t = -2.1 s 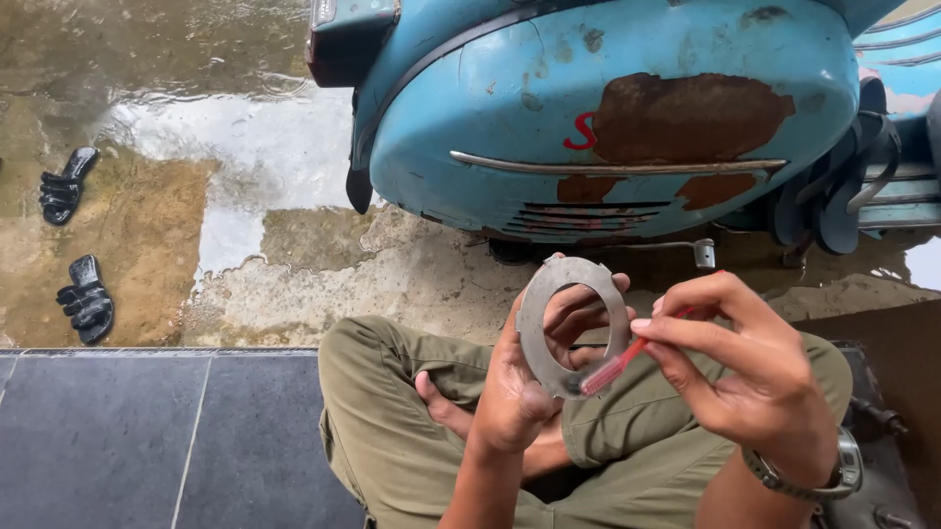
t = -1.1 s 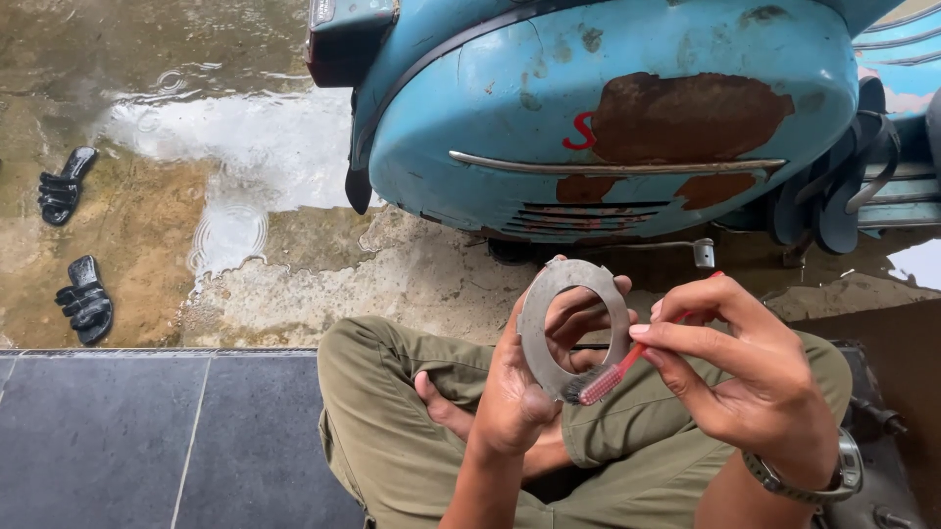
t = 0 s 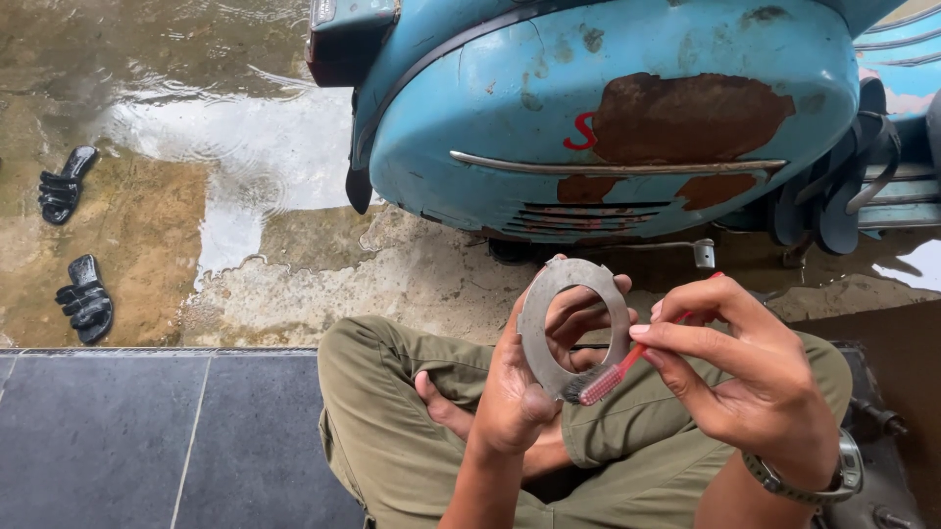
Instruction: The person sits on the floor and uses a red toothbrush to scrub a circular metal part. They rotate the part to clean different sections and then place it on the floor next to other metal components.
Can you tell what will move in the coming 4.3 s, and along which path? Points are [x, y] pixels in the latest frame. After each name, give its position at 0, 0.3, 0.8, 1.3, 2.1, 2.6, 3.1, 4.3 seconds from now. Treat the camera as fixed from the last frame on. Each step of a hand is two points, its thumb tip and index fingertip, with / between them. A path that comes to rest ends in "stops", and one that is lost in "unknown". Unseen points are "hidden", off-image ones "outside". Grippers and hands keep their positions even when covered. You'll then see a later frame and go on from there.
red toothbrush: [634, 353] [634, 354] [633, 353] [633, 355] [648, 339] [644, 329] [642, 341] [625, 336]
left hand: [552, 405]/[564, 267] [565, 402]/[564, 267] [564, 402]/[563, 268] [552, 397]/[564, 267] [556, 403]/[561, 248] [538, 404]/[572, 262] [560, 369]/[567, 262] [539, 381]/[555, 262]
right hand: [651, 362]/[638, 334] [652, 363]/[638, 335] [651, 364]/[637, 336] [650, 364]/[637, 336] [668, 344]/[656, 317] [663, 334]/[654, 306] [656, 354]/[645, 326] [637, 350]/[627, 321]

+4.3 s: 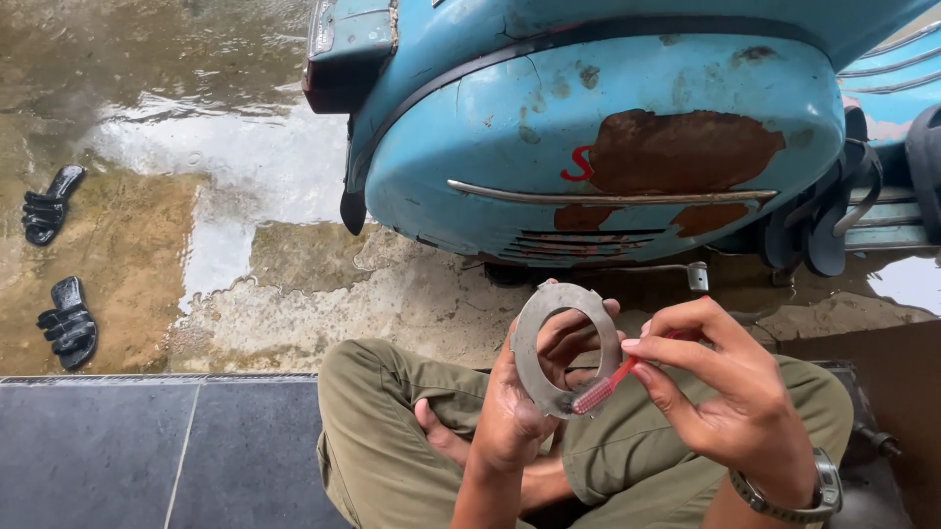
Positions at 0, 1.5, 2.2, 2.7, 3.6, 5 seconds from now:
left hand: [548, 416]/[558, 291] [561, 415]/[560, 291] [549, 423]/[558, 289] [566, 420]/[562, 293] [558, 418]/[568, 296] [570, 419]/[564, 289]
right hand: [640, 379]/[630, 351] [652, 369]/[644, 343] [654, 368]/[648, 345] [652, 374]/[644, 348] [656, 370]/[650, 344] [646, 382]/[644, 353]

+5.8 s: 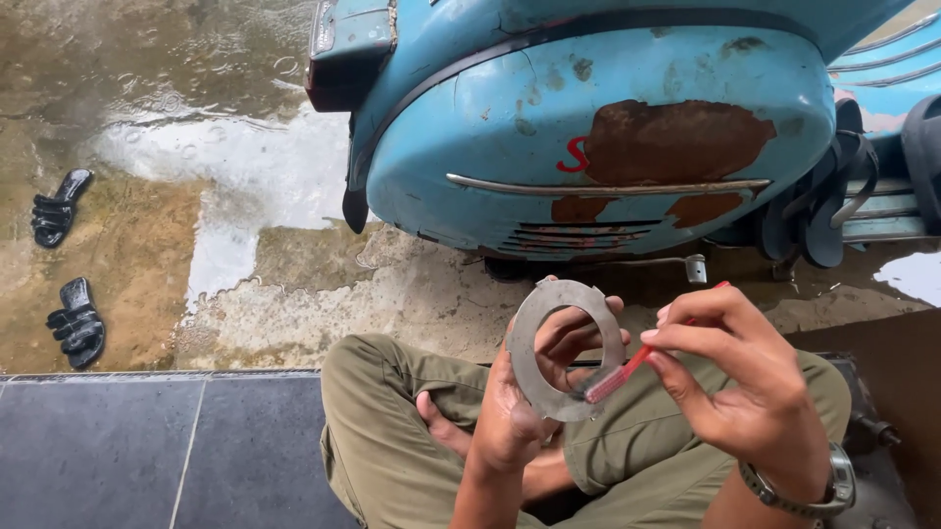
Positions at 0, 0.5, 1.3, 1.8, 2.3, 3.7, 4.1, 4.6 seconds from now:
red toothbrush: [641, 356] [638, 359] [634, 365] [639, 357] [633, 363] [633, 352] [624, 364] [630, 353]
left hand: [547, 406]/[568, 294] [552, 417]/[564, 292] [556, 424]/[556, 284] [557, 417]/[565, 293] [561, 430]/[566, 293] [547, 425]/[565, 291] [537, 409]/[561, 279] [573, 410]/[553, 281]
right hand: [653, 365]/[650, 342] [647, 369]/[643, 343] [644, 377]/[638, 354] [651, 366]/[647, 340] [643, 372]/[638, 349] [643, 361]/[642, 338] [633, 378]/[627, 355] [642, 362]/[637, 338]

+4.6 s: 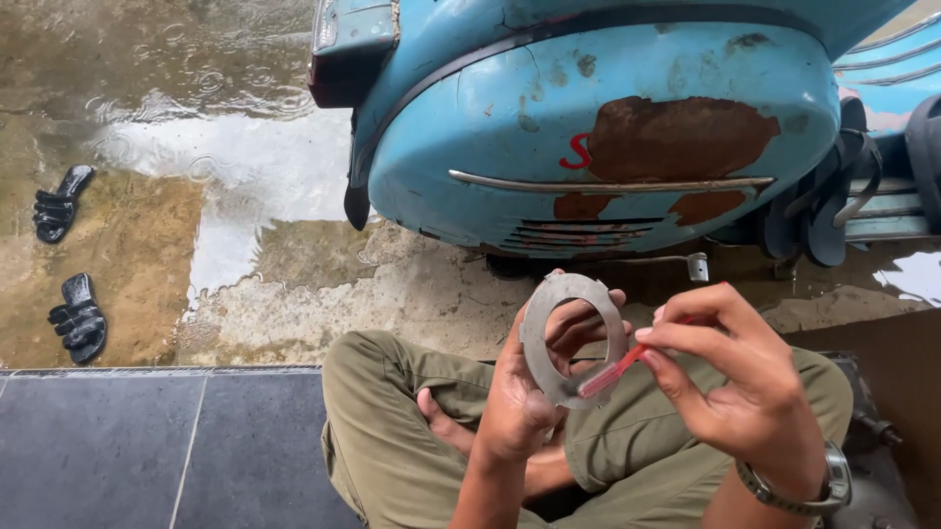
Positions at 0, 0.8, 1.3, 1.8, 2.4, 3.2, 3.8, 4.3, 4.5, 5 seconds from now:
flat metal ring plate: [573, 342] [583, 347] [593, 350] [587, 351] [593, 353] [600, 358] stops
left hand: [577, 409]/[559, 280] [559, 421]/[572, 284] [572, 430]/[582, 285] [566, 432]/[573, 284] [571, 439]/[579, 286] [584, 442]/[587, 287] stops
right hand: [647, 362]/[643, 338] [640, 363]/[636, 336] [635, 367]/[634, 343] [653, 349]/[654, 321] [646, 355]/[646, 330] [647, 353]/[648, 328] [646, 356]/[647, 328] [640, 360]/[643, 333] [637, 371]/[637, 344] [646, 357]/[648, 333]

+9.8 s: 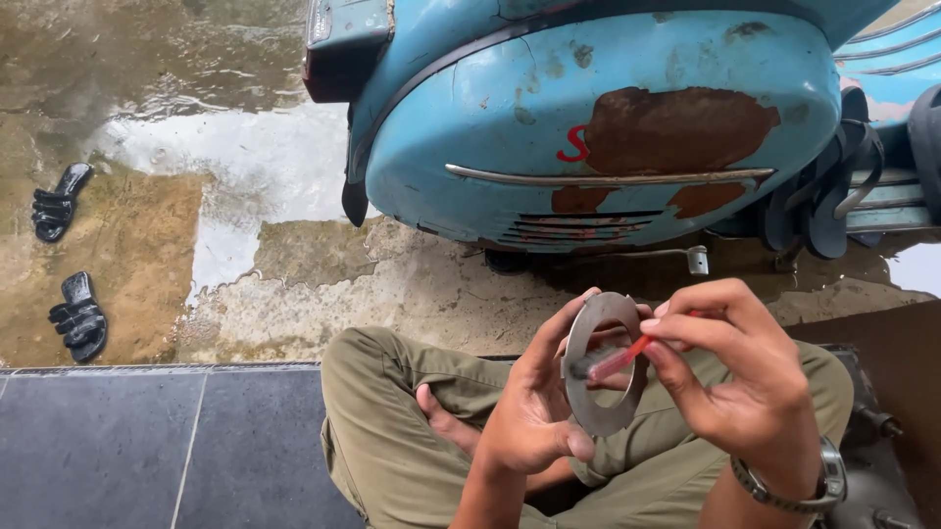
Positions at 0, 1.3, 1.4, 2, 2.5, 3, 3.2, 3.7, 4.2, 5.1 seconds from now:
left hand: [586, 460]/[594, 295] [589, 460]/[594, 295] [585, 455]/[592, 296] [588, 456]/[591, 298] [587, 461]/[594, 297] [589, 460]/[593, 296] [586, 459]/[591, 296] [572, 442]/[594, 300] [556, 419]/[609, 305] [566, 425]/[597, 302]

